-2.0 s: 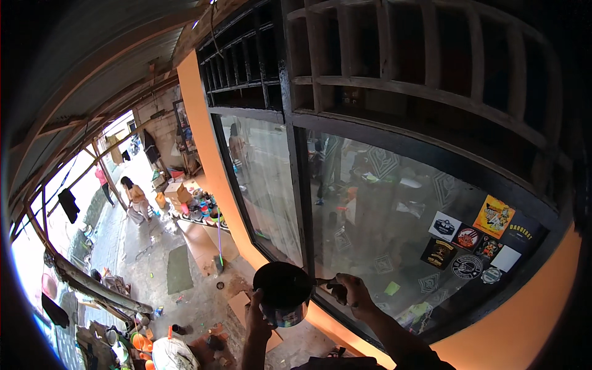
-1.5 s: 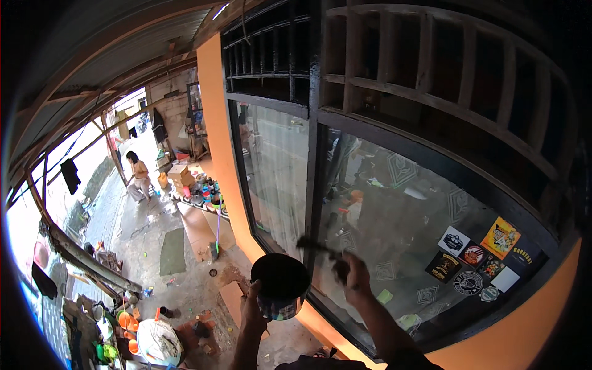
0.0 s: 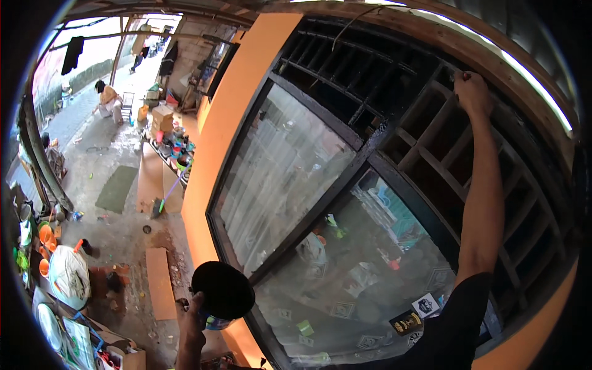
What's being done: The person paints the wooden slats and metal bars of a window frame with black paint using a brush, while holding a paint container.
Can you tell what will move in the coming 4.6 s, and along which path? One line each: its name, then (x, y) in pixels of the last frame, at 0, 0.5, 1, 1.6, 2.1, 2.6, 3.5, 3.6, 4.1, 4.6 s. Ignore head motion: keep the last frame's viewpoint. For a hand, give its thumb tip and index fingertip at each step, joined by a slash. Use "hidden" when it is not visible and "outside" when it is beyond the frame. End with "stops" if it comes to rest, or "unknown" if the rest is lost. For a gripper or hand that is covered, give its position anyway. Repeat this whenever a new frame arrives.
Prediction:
blue paint can: (222, 294) (229, 292) (234, 291) (233, 293) (230, 296) (238, 295) (236, 290) (239, 289) stops
left hand: (200, 293)/(194, 296) (209, 292)/(201, 293) (212, 290)/(205, 293) (212, 293)/(206, 295) (209, 295)/(201, 293) (217, 295)/(208, 293) stops
right hand: (457, 68)/(459, 76) (457, 69)/(464, 73) (456, 76)/(464, 81) (451, 82)/(458, 82) (452, 71)/(460, 74) (448, 78)/(456, 83) (462, 65)/(466, 75) stops

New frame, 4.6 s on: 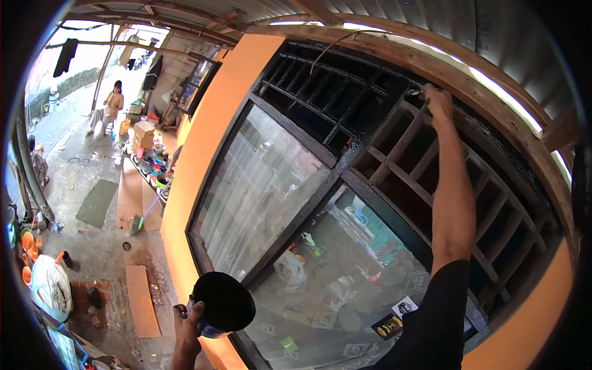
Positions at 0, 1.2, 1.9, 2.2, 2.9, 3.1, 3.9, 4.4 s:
blue paint can: (222, 303) (215, 303) (223, 304) (221, 305) (216, 304) (217, 302) (230, 302) (235, 305)
small paintbrush: (420, 93) (421, 93) (433, 91) (429, 90) (419, 88) (422, 99) (414, 94) (424, 101)
left hand: (199, 303)/(188, 305) (190, 302)/(176, 297) (199, 302)/(191, 301) (198, 304)/(189, 304) (194, 304)/(181, 299) (195, 302)/(182, 300) (206, 300)/(195, 299) (209, 301)/(202, 301)
right hand: (427, 84)/(430, 93) (425, 83)/(426, 91) (428, 86)/(433, 93) (424, 84)/(428, 89) (421, 80)/(423, 87) (429, 85)/(426, 91) (423, 84)/(422, 86) (424, 98)/(426, 98)

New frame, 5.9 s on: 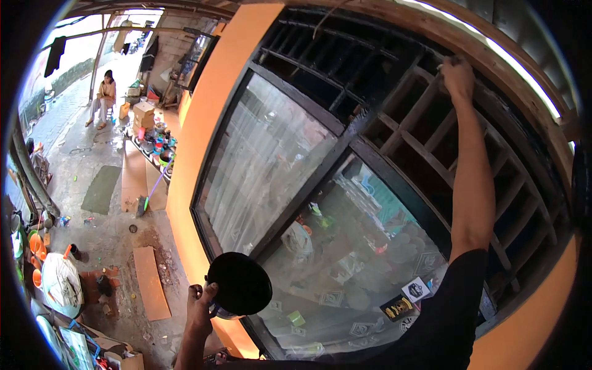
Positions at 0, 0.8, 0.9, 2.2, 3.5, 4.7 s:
blue paint can: (238, 285) (267, 284) (268, 284) (261, 277) (349, 129) (280, 260)
small paintbrush: (446, 63) (454, 52) (454, 57) hidden (446, 70) (456, 58)
left hand: (214, 284)/(206, 285) (249, 284)/(241, 278) (249, 283)/(241, 276) (253, 286)/(234, 277) (365, 75)/(349, 102) (265, 236)/(252, 245)
right hand: (446, 52)/(447, 59) (445, 46)/(451, 37) (440, 51)/(447, 43) (271, 282)/(276, 277) (453, 62)/(455, 77) (453, 45)/(462, 55)

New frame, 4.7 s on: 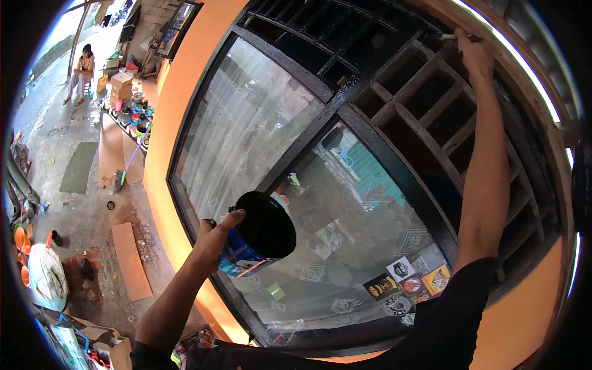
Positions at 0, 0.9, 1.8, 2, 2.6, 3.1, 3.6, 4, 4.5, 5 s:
blue paint can: (256, 235) (251, 239) (253, 242) (247, 245) (250, 249) (249, 249) (253, 250) (266, 252) (261, 249) (268, 256)
small paintbrush: (453, 38) (438, 35) (449, 38) (429, 39) (437, 35) (447, 33) (446, 19) (443, 6) (425, 3) (440, 15)
left hand: (239, 209)/(226, 219) (234, 220)/(219, 229) (238, 223)/(221, 229) (232, 229)/(216, 233) (235, 231)/(221, 232) (234, 233)/(218, 231) (239, 236)/(224, 241) (254, 240)/(238, 244) (250, 238)/(235, 240) (255, 245)/(238, 245)
right hand: (452, 25)/(460, 36) (438, 26)/(445, 36) (449, 28)/(455, 40) (429, 28)/(435, 34) (431, 28)/(436, 28) (440, 25)/(446, 35) (438, 17)/(442, 10) (433, 6)/outside (421, 4)/outside (431, 10)/outside

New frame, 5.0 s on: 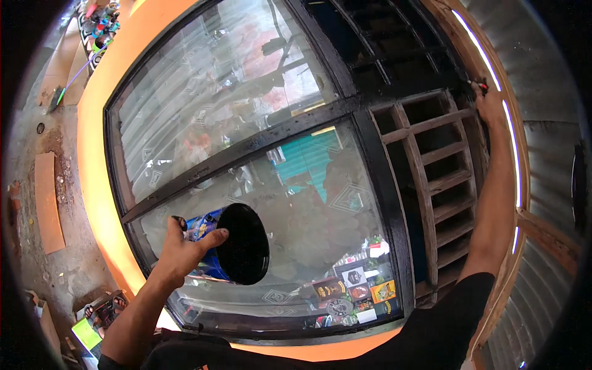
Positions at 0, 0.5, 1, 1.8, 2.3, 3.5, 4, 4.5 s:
blue paint can: (228, 244) (216, 248) (216, 248) (233, 254) (232, 247) (233, 255) (228, 257) (210, 265)
small paintbrush: (479, 87) (484, 90) (482, 94) (484, 104) (495, 98) (481, 102) (474, 94) (460, 95)
left hand: (218, 231)/(188, 221) (209, 234)/(178, 228) (208, 233)/(176, 227) (227, 238)/(198, 230) (226, 233)/(196, 228) (228, 242)/(198, 235) (222, 242)/(187, 234) (199, 254)/(165, 241)
right hand: (477, 80)/(482, 70) (481, 79)/(482, 82) (478, 86)/(481, 88) (480, 99)/(487, 87) (488, 93)/(495, 93) (479, 100)/(483, 90) (471, 91)/(471, 91) (466, 91)/(464, 92)

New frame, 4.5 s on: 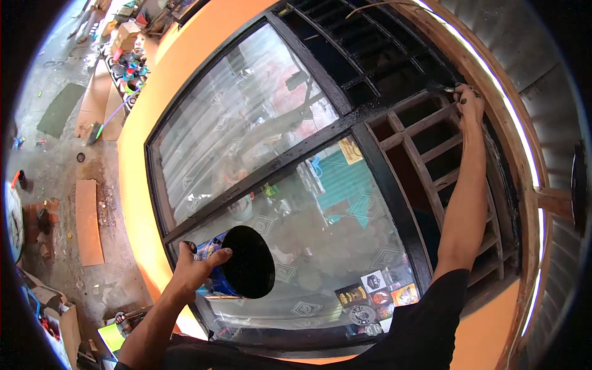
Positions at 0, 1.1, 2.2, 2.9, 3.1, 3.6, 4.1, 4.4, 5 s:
blue paint can: (236, 264) (239, 263) (226, 234) (238, 219) (232, 221) (227, 221) (238, 226) (253, 217) (307, 165)
small paintbrush: (451, 91) (444, 88) (259, 227) hidden hidden hidden hidden (278, 210) (360, 159)
left hand: (225, 250)/(200, 244) (232, 248)/(202, 243) (233, 223)/(187, 210) (235, 218)/(199, 194) (227, 219)/(192, 194) (204, 204)/(204, 200) (224, 212)/(210, 206) (255, 195)/(221, 188) (331, 126)/(305, 136)
right hand: (456, 84)/(454, 86) (447, 82)/(446, 88) (255, 225)/(267, 221) (256, 231)/(257, 230) (258, 236)/(257, 233) (255, 237)/(251, 232) (261, 239)/(258, 236) (285, 219)/(290, 215) (352, 160)/(353, 153)

